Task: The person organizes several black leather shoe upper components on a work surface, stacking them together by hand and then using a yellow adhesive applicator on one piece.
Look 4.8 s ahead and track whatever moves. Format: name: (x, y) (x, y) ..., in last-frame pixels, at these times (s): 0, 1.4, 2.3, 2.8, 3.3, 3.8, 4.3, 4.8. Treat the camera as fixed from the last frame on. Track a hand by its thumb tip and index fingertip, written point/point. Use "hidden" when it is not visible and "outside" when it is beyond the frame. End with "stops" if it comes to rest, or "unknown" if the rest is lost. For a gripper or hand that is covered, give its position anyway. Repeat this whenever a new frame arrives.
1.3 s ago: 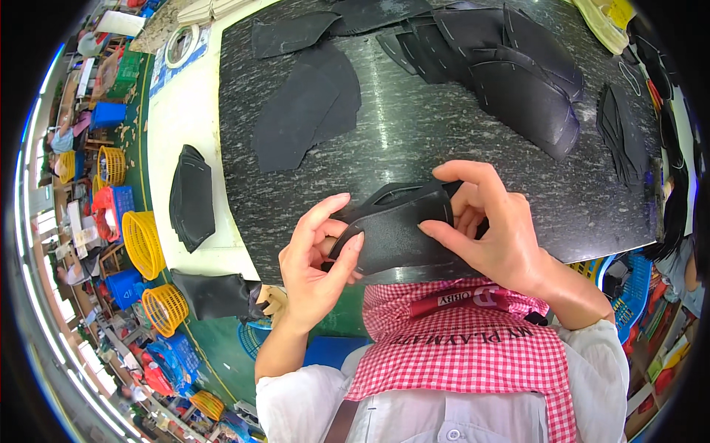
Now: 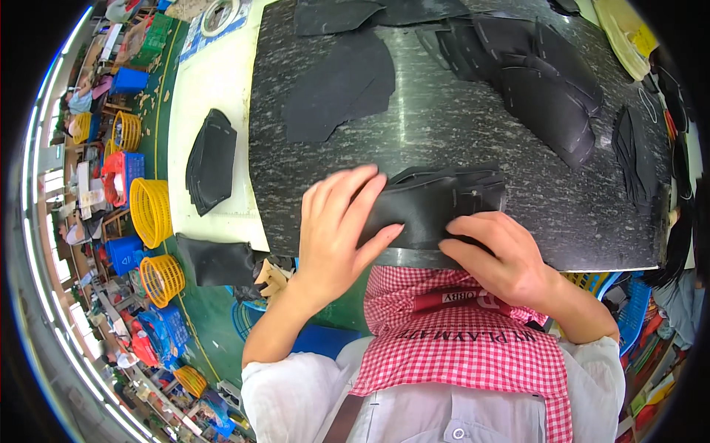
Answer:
stack of black leather pieces: (427, 210) (295, 156) (225, 169) stops
black leather shoe piece: (549, 111) (549, 111) (548, 113) (468, 245) (464, 209) (453, 209) (451, 206) hidden
black leather shoe piece: hidden hidden hidden (551, 124) (551, 124) (551, 124) (551, 124) (550, 172)
matte black lining piece: (333, 89) (333, 89) (450, 155) (453, 192) hidden hidden hidden hidden
matte black lining piece: hidden hidden (345, 81) (345, 81) (345, 81) (345, 81) (344, 81) (465, 210)
left hand: (387, 226)/(380, 178) (283, 204)/(264, 155) (404, 201)/(410, 175) (432, 243)/(443, 216) (432, 216)/(439, 188) (408, 216)/(403, 177) (333, 126)/(337, 102) (431, 251)/(431, 197)
right hand: (463, 265)/(450, 243) (546, 161)/(550, 112) (564, 130)/(572, 98) (497, 236)/(489, 212) (496, 194)/(504, 170) (488, 228)/(469, 208) (528, 178)/(524, 144) (561, 188)/(564, 166)

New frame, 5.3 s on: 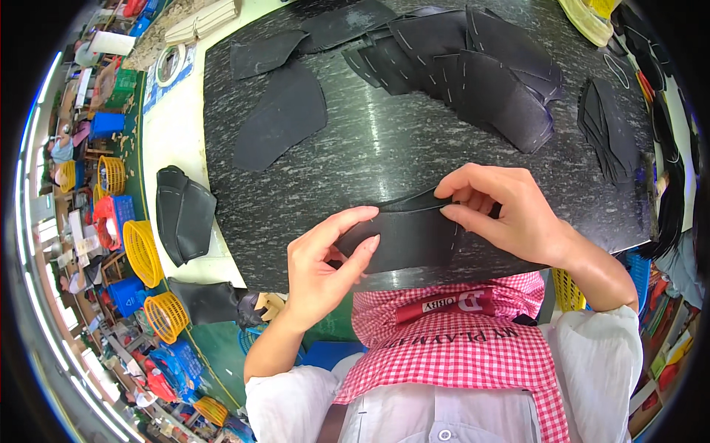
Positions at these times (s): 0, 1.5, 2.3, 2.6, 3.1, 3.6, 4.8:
black leather shoe piece: (508, 102) (508, 102) (517, 119) (423, 274) (411, 238) (401, 240) hidden
black leather shoe piece: hidden hidden hidden (491, 108) (491, 108) (491, 108) (463, 218)
matte black lining piece: (281, 117) (287, 112) (408, 233) (400, 222) hidden hidden hidden
left hand: (373, 245)/(370, 212) (285, 158)/(278, 132) (365, 251)/(346, 209) (395, 279)/(389, 242) (377, 244)/(374, 221) (361, 250)/(347, 211) (386, 296)/(363, 237)
right hand: (451, 213)/(447, 196) (508, 145)/(502, 110) (551, 113)/(545, 95) (455, 256)/(442, 224) (450, 218)/(456, 187) (442, 267)/(418, 251) (497, 219)/(506, 189)

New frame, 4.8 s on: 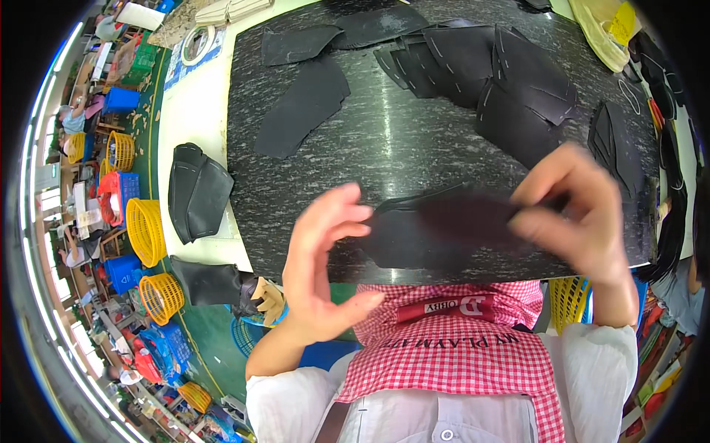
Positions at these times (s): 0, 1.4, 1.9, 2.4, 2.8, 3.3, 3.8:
black leather shoe piece: (477, 219) (416, 234) (206, 193) (212, 201) stops
black leather shoe piece: (300, 44) (300, 44) (300, 44) (297, 44) outside (451, 181) (505, 217)
black lining piece with white print: (302, 109) (302, 109) (302, 109) (311, 101) (308, 109) (241, 111) (384, 200)
left hand: (395, 291)/(380, 229) (399, 250)/(390, 198) (209, 208)/(183, 184) (306, 143)/(290, 113) (302, 140)/(298, 124) (220, 118)/(231, 109) (375, 241)/(372, 204)
right hand: (508, 224)/(519, 196) (454, 273)/(438, 258) (549, 79)/(544, 45) (361, 35)/(342, 21) outside (490, 237)/(457, 207) (502, 231)/(471, 206)

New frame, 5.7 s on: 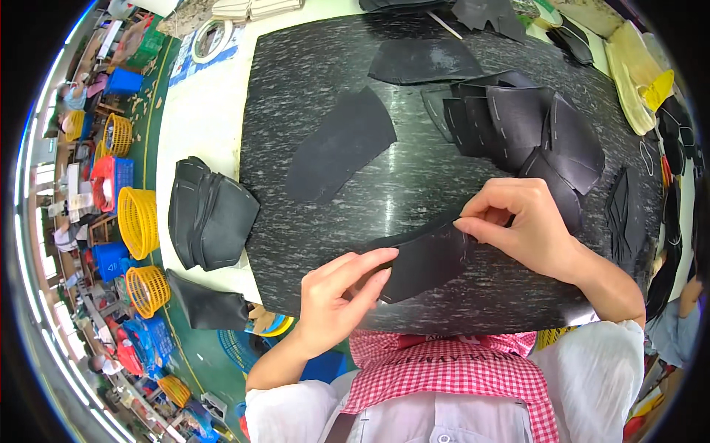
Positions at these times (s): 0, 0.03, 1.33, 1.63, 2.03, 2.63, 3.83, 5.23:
black leather shoe piece: (424, 264) (424, 264) (436, 242) (419, 303) (416, 281) (407, 281) (302, 130) (218, 198)
black leather shoe piece: (424, 61) (424, 61) (424, 61) (424, 61) (424, 61) (424, 61) (424, 61) (399, 262)
matte black lining piece: (341, 145) (341, 145) (341, 145) (341, 145) (341, 145) (341, 145) (358, 142) (399, 298)
left hand: (383, 273)/(391, 250) (382, 273)/(391, 250) (417, 313)/(423, 247) (388, 328)/(396, 298) (387, 289)/(393, 265) (394, 274)/(392, 260) (287, 147)/(289, 137) (356, 259)/(345, 232)
right hand: (463, 225)/(468, 219) (462, 225)/(467, 218) (486, 235)/(474, 222) (522, 231)/(500, 224) (437, 283)/(444, 198) (428, 274)/(419, 196) (402, 161)/(386, 134) (465, 212)/(445, 222)

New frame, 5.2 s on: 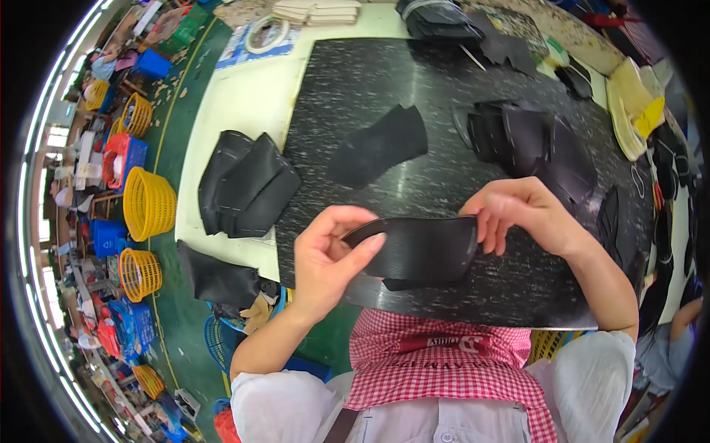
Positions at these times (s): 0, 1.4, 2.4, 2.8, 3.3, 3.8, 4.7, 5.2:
black leather shoe piece: (419, 248) (418, 270) (271, 192) stops
fanned pile of black leather pieces: (530, 142) (530, 142) (543, 152) (552, 162) (546, 164) (568, 168) (539, 252) (590, 243)
left hand: (380, 244)/(372, 218) (373, 276)/(369, 234) (440, 215)/(465, 191) (503, 171)/(536, 126) (495, 200)/(520, 160) (514, 221)/(546, 192) (479, 174)/(510, 129) (466, 164)/(493, 142)
right hand: (480, 206)/(461, 218) (456, 293)/(435, 275) (579, 216)/(580, 193) (574, 216)/(580, 185) (565, 233)/(564, 190) (556, 221)/(572, 167) (570, 266)/(554, 229) (590, 265)/(591, 203)

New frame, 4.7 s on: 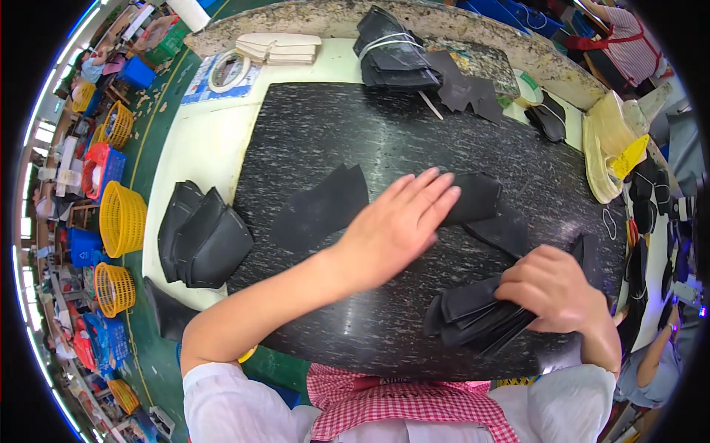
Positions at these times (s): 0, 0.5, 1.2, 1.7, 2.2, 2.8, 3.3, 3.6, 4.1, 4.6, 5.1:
black leather shoe piece: (501, 230) (501, 230) (484, 263) (506, 276) (388, 368) (382, 331) (374, 332) (379, 334) (359, 369) (240, 248) (235, 218)
black leather shoe piece: (468, 197) (476, 200) (470, 236) (456, 226) (456, 226) (456, 226) (456, 226) (456, 226) (456, 226) (456, 226) hidden
fanned pile of black leather pieces: (483, 313) (538, 307) (497, 184) stops
matte black lining piece: (319, 208) (319, 208) (319, 208) (359, 269) (385, 305) (385, 305) (385, 305) (385, 305) (384, 326) (404, 311) hidden
left hand: (425, 232)/(459, 188) (415, 219)/(444, 197) (409, 236)/(447, 213) (337, 324)/(347, 277) (360, 366)/(369, 331) (359, 329)/(365, 311) (342, 336)/(337, 296) (331, 332)/(336, 307) (323, 369)/(336, 350) (227, 295)/(222, 270) (250, 267)/(222, 243)
right hand: (520, 322)/(502, 290) (538, 327)/(544, 265) (511, 306)/(511, 284) (533, 299)/(518, 294) (428, 361)/(417, 339) (415, 320)/(430, 306) (409, 363)/(398, 349) (414, 370)/(399, 352) (432, 361)/(428, 341) (435, 324)/(422, 320) (279, 203)/(255, 178)

